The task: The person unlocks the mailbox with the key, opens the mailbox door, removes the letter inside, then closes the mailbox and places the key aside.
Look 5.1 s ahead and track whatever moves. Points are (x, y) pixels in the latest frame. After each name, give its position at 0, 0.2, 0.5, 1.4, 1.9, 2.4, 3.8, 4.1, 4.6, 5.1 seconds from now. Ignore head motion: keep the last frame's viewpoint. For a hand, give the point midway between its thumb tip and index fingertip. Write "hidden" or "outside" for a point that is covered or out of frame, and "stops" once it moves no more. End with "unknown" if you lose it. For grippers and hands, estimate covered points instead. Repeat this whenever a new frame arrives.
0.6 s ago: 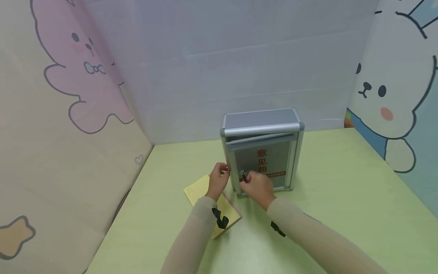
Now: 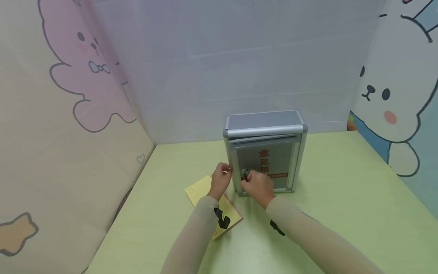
right hand: (245, 184) (244, 183) (243, 182) (242, 181) stops

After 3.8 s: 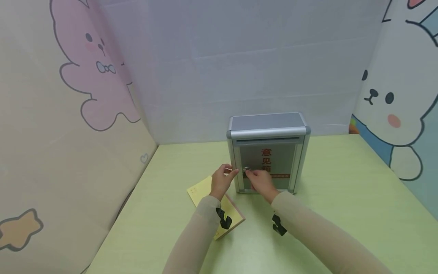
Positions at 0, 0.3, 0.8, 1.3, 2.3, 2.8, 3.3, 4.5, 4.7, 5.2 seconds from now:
black-headed keys: (246, 172) (247, 173) (246, 174) (246, 174) (246, 175) (247, 178) (249, 180) (255, 192) (256, 196) (259, 200)
right hand: (246, 176) (245, 176) (244, 176) (245, 179) (245, 179) (247, 183) (249, 185) (254, 194) (255, 197) (259, 203)

